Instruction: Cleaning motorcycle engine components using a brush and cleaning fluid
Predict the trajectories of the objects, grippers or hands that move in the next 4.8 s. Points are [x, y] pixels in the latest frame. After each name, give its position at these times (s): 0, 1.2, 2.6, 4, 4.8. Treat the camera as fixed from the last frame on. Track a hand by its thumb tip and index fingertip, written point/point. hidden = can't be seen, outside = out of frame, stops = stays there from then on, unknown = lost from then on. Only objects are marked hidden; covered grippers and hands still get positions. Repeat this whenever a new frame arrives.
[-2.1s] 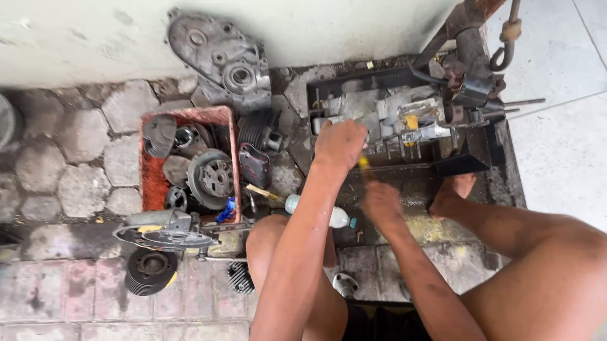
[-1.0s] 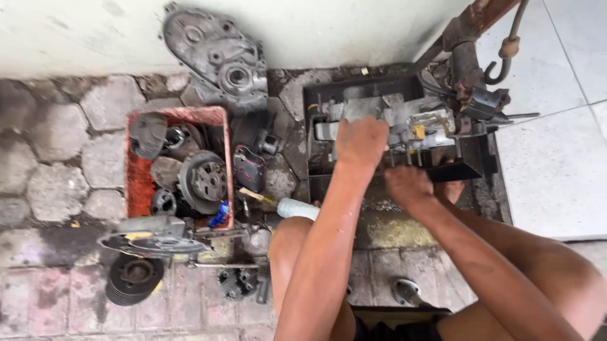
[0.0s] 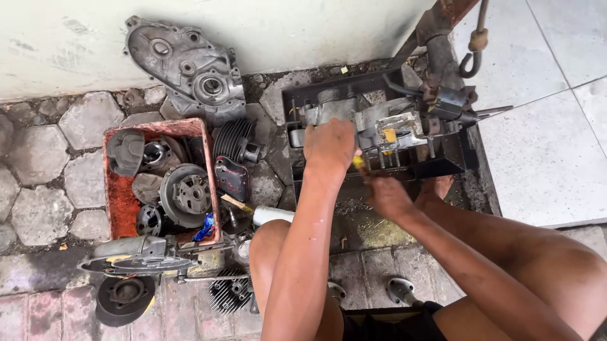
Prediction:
yellow-handled scrub brush: [359, 164] [359, 177] [357, 177] [363, 169] hidden
right hand: [366, 200]/[365, 196] [363, 191]/[360, 197] [359, 197]/[362, 204] [376, 195]/[378, 197] [336, 195]/[338, 198]

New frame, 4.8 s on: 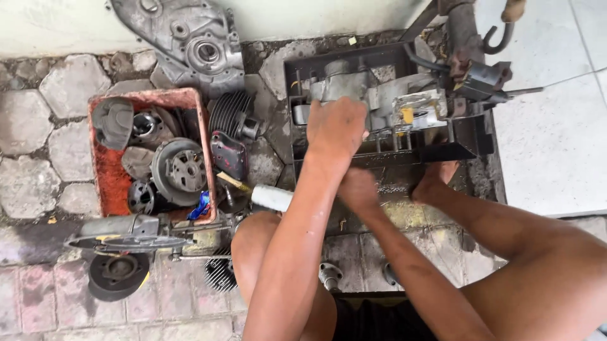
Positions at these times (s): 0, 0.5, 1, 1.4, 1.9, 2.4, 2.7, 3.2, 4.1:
yellow-handled scrub brush: hidden hidden [352, 159] [351, 172] [352, 187] [352, 203] hidden hidden hidden
left hand: [358, 122]/[359, 135] [356, 122]/[361, 140] [351, 124]/[353, 139] [355, 122]/[358, 132] [359, 133]/[357, 137] [356, 129]/[357, 130] [353, 129]/[352, 130] [355, 133]/[351, 133] [362, 137]/[353, 137]
right hand: [342, 180]/[342, 183] [342, 175]/[333, 177] [355, 188]/[357, 177] [349, 181]/[350, 187] [335, 179]/[333, 181] [323, 171]/[319, 175] [331, 178]/[323, 177] [329, 186]/[326, 190] [330, 187]/[328, 182]

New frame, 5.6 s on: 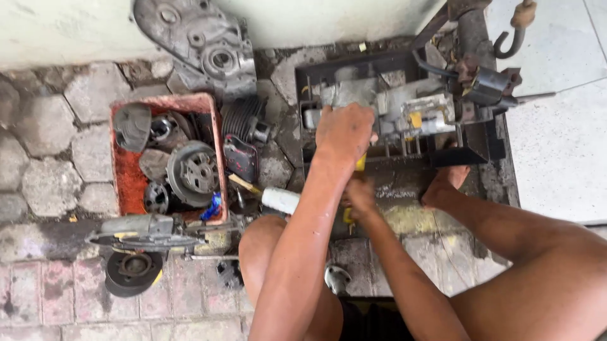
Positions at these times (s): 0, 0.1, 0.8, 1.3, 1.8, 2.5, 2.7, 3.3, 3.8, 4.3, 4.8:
yellow-handled scrub brush: [358, 170] [347, 214] [367, 169] [366, 168] [357, 156] [367, 160] [378, 152] [389, 154] [377, 149] [375, 149] hidden
left hand: [368, 136]/[365, 131] [367, 135]/[364, 134] [360, 124]/[366, 143] [366, 133]/[366, 138] [364, 138]/[360, 137] stops
right hand: [347, 180]/[349, 180] [334, 178]/[330, 188] [362, 165]/[358, 174] [361, 160]/[359, 172] [354, 160]/[366, 163] [367, 171]/[374, 176] [381, 168]/[377, 167] [383, 185]/[387, 187] [370, 171]/[373, 177] [367, 162]/[376, 166] [369, 161]/[373, 158]

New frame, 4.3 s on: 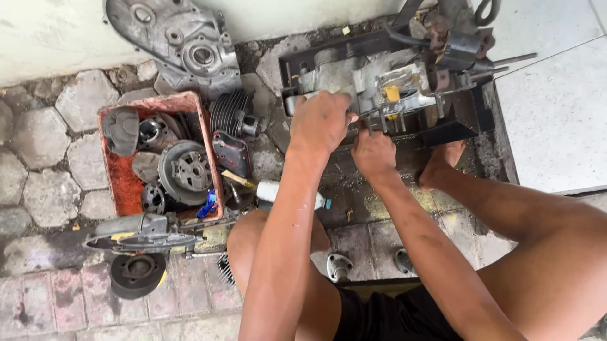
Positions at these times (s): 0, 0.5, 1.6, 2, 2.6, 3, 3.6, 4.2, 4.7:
yellow-handled scrub brush: [364, 126] hidden [361, 136] [359, 133] [335, 160] [355, 149] [365, 131] [365, 127] [367, 135]
right hand: [357, 140]/[366, 144] [359, 138]/[363, 135] [367, 172]/[365, 148] [363, 155]/[358, 136] [333, 173]/[330, 172] [355, 174]/[353, 165] [361, 166]/[369, 168] [364, 151]/[365, 158] [361, 169]/[369, 164]

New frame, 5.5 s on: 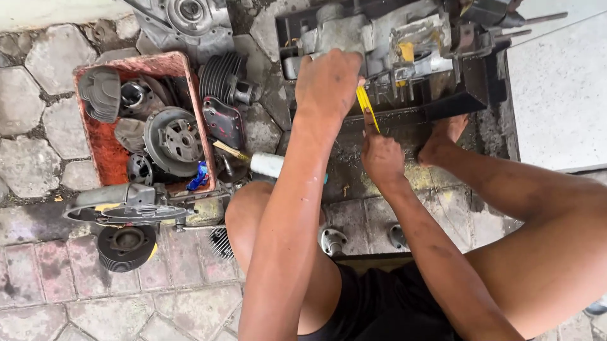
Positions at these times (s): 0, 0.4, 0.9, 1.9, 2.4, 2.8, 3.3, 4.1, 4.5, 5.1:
yellow-handled scrub brush: [367, 107] [364, 104] [361, 99] [374, 92] [373, 96] [357, 123] [370, 112] [346, 133] [331, 157] [208, 159]
left hand: [358, 84]/[351, 78] [351, 57]/[356, 84] [354, 80]/[351, 77] [358, 83]/[353, 77] [359, 83]/[357, 77] [360, 84]/[359, 78] [361, 78]/[353, 79] [358, 86]/[352, 81] [338, 86]/[344, 77] [189, 169]/[188, 166]
right hand: [367, 140]/[369, 113] [350, 125]/[340, 122] [345, 132]/[350, 130] [370, 121]/[361, 110] [381, 131]/[378, 126] [361, 158]/[354, 152] [364, 157]/[365, 161] [346, 165]/[345, 151] [335, 179]/[338, 163] [255, 147]/[252, 138]

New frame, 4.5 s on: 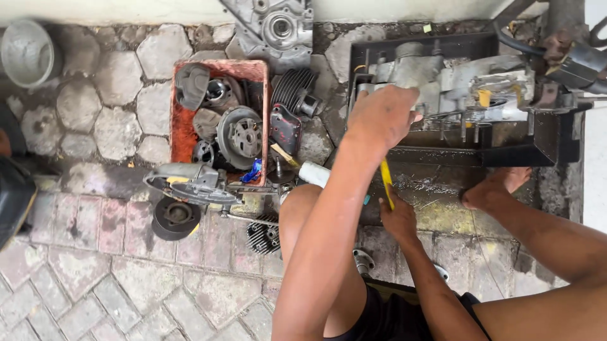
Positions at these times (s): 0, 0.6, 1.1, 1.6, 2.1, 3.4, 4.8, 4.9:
yellow-handled scrub brush: [387, 178] [267, 159] [255, 140] [242, 120] stops
wooden-handled paintbrush: [287, 157] [287, 157] [283, 150] [286, 148] [289, 145] [274, 106] [292, 112] [289, 113]
blue plastic sachet: [252, 171] [255, 166] [268, 168] [277, 170] [271, 162] [244, 136] [258, 137] [257, 138]
left hand: [411, 115]/[418, 108] [253, 162]/[252, 159] [265, 165]/[266, 174] [273, 169]/[268, 169] [269, 155]/[264, 150] [222, 128]/[234, 124] [255, 132]/[246, 125] [251, 137]/[243, 123]
right hand: [380, 201]/[385, 188] [313, 155]/[312, 147] [281, 154]/[278, 143] [276, 150]/[281, 140] [277, 129]/[289, 133] [291, 75]/[286, 94] [312, 84]/[301, 105] [309, 82]/[299, 103]

